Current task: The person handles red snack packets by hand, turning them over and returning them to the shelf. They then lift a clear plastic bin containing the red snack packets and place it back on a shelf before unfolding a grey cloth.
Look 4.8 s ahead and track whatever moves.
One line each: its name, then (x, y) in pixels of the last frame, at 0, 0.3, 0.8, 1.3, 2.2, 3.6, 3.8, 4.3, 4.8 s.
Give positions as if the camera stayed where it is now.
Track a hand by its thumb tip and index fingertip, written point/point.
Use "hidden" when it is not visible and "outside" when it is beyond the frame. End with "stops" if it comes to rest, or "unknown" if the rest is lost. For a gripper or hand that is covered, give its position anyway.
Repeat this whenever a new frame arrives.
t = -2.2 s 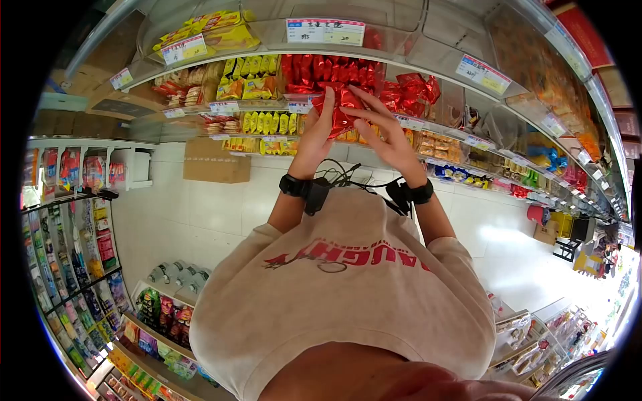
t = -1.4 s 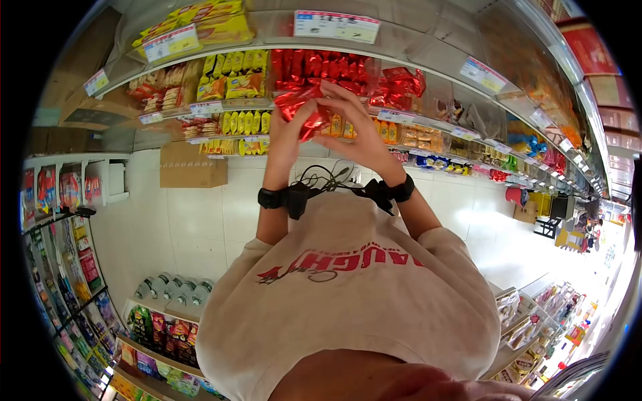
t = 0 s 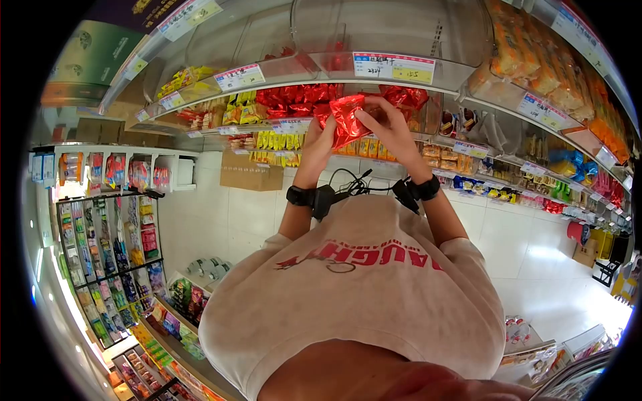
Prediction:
bunch of red snack packets: (344, 118) (322, 126) (274, 133) (260, 124) (282, 108) (298, 94) (297, 94) (305, 98) hidden
left hand: (332, 114)/(337, 109) (304, 116)/(318, 109) (269, 130)/(274, 123) (249, 122)/(260, 112) (258, 116)/(271, 106) (289, 101)/(279, 89) (288, 100)/(280, 91) (292, 97)/(291, 83) (304, 100)/(307, 81)
right hand: (359, 115)/(360, 104) (333, 121)/(337, 111) (277, 131)/(284, 129) (266, 128)/(287, 115) (284, 116)/(307, 98) (300, 99)/(311, 77) (299, 94)/(310, 73) (306, 95)/(321, 79) (315, 99)/(318, 79)

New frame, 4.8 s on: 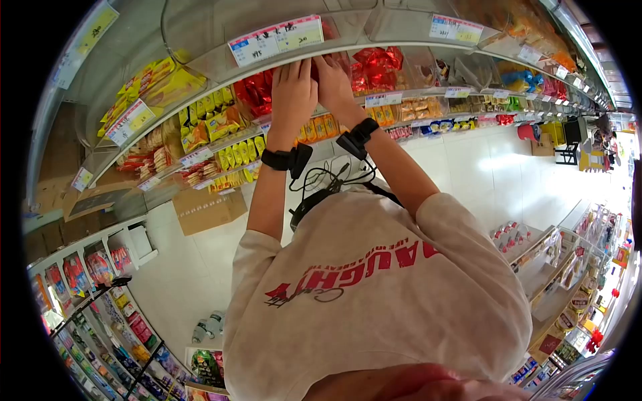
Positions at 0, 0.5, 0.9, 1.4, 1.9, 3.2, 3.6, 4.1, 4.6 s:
small stack of red snack packets: hidden hidden hidden hidden (373, 67) (311, 109) (284, 122) (283, 120) (301, 123)
red foil snack packet: hidden hidden hidden hidden hidden (360, 90) (311, 106) (314, 103) (308, 109)
left hand: (312, 78)/(311, 55) (312, 83)/(308, 55) (314, 77)/(310, 54) (368, 96)/(370, 87) (381, 99)/(382, 93) (311, 116)/(305, 102) (289, 131)/(280, 114) (292, 133)/(274, 109) (294, 135)/(284, 115)
right hand: (311, 79)/(312, 55) (372, 70)/(365, 57) (385, 62)/(383, 43) (391, 56)/(392, 47) (380, 60)/(377, 53) (369, 83)/(363, 80) (318, 101)/(320, 93) (323, 104)/(322, 87) (316, 118)/(313, 92)

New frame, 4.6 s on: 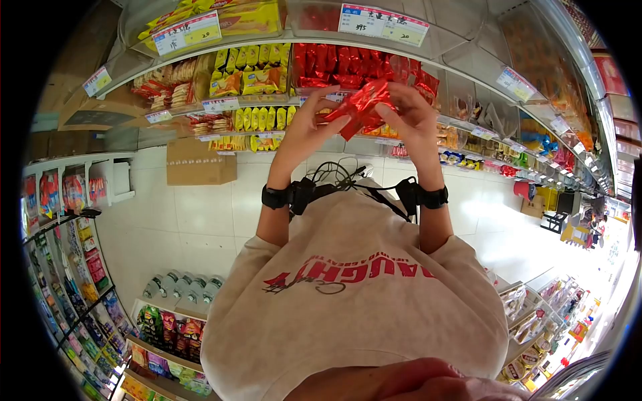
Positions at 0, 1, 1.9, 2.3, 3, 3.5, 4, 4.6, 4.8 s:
small stack of red snack packets: (359, 108) (372, 91) (397, 106) (433, 102) (478, 110) (442, 95) (387, 93) (397, 90) (404, 86)
red foil snack packet: hidden hidden (412, 83) (465, 103) (482, 109) (447, 94) (387, 88) (397, 83) (404, 81)
left hand: (346, 117)/(341, 94) (372, 101)/(358, 78) (401, 111)/(388, 93) (437, 108)/(426, 87) (469, 115)/(464, 99) (434, 95)/(419, 79) (385, 94)/(367, 83) (400, 87)/(392, 77) (408, 86)/(402, 76)
right hand: (378, 109)/(383, 85) (429, 82)/(423, 76) (407, 80)/(409, 72) (482, 102)/(466, 97) (483, 132)/(493, 113) (450, 116)/(462, 90) (393, 115)/(403, 86) (412, 104)/(399, 88) (412, 96)/(405, 82)

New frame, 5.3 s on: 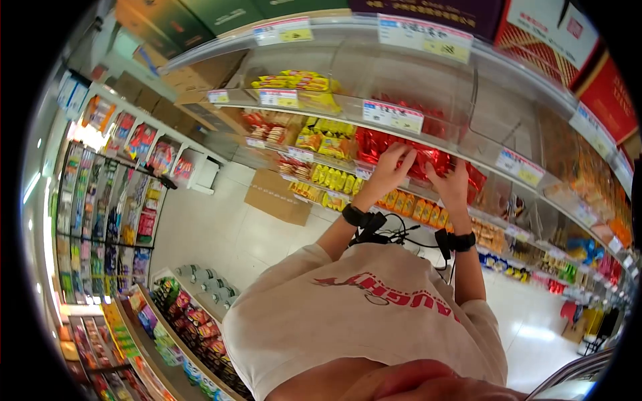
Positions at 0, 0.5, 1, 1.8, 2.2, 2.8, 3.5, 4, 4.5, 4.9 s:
red foil snack packet: hidden hidden hidden hidden hidden hidden hidden (472, 175) (481, 187) (476, 188)
red foil snack packet: hidden hidden hidden hidden hidden hidden (462, 179) (470, 179) (484, 191) (488, 207)
left hand: (414, 157)/(414, 149) (416, 156)/(418, 142) (410, 151)/(412, 142) (412, 155)/(418, 137) (417, 166)/(424, 133) (427, 166)/(431, 136) (431, 159)/(431, 147) (440, 179)/(444, 174) (468, 196)/(469, 172) (472, 201)/(475, 178)
right hand: (428, 164)/(443, 149) (419, 147)/(435, 139) (418, 147)/(431, 135) (415, 163)/(431, 144) (419, 170)/(426, 162) (467, 187)/(466, 177) (464, 189)/(467, 179) (474, 188)/(477, 182) (487, 199)/(489, 192) (492, 217)/(493, 206)

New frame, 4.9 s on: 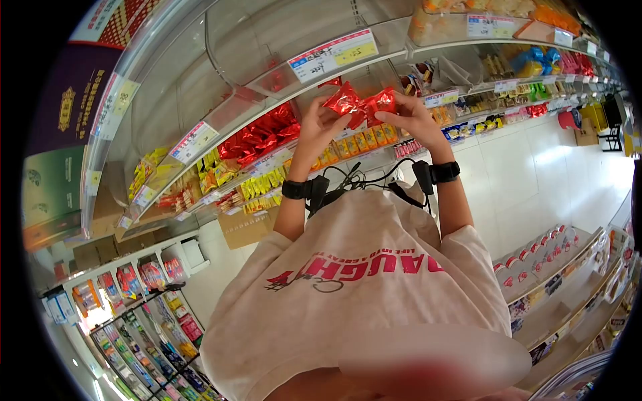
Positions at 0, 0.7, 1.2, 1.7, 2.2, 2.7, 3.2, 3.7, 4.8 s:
red foil snack packet: (344, 102) (349, 101) (355, 106) (313, 121) (230, 161) (234, 154) (237, 160) (241, 154) hidden
red foil snack packet: (379, 104) (395, 96) (378, 96) (339, 108) (266, 132) (269, 138) (260, 144) stops
left hand: (348, 117)/(335, 94) (352, 112)/(337, 80) (353, 115)/(352, 94) (317, 133)/(303, 109) (233, 166)/(220, 159) (237, 157)/(229, 149) (242, 158)/(238, 151) (237, 155)/(231, 144) (262, 146)/(255, 138)
right hand: (379, 116)/(374, 104) (399, 106)/(392, 90) (379, 116)/(372, 96) (341, 125)/(337, 98) (262, 147)/(252, 132) (263, 145)/(258, 138) (263, 150)/(252, 136) (329, 86)/(326, 82) (324, 89)/(320, 76)

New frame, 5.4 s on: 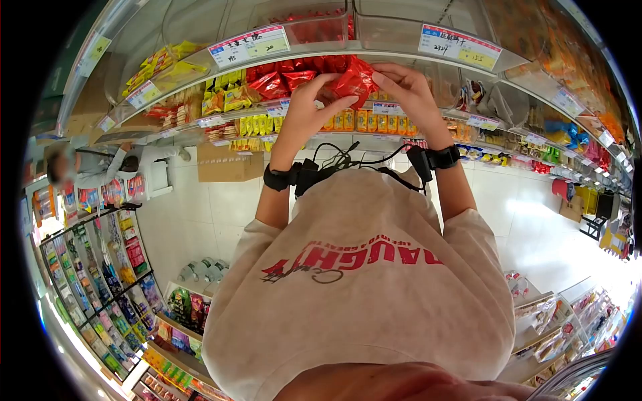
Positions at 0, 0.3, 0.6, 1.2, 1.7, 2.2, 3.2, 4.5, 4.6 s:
red foil snack packet: (354, 81) (351, 81) (341, 81) (334, 81) stops
left hand: (354, 102)/(342, 78) (347, 104)/(336, 78) (335, 100)/(323, 77) (274, 83)/(270, 77) (267, 76)/(266, 70) (271, 79)/(266, 66) (280, 91)/(278, 85) (262, 91)/(248, 83) (261, 91)/(252, 89)
right hand: (377, 77)/(368, 68) (371, 77)/(360, 68) (353, 86)/(352, 72) (332, 81)/(333, 75) (336, 80)/(336, 74) (335, 80)/(336, 75) (346, 82)/(342, 70) (342, 82)/(360, 46) (337, 85)/(354, 48)

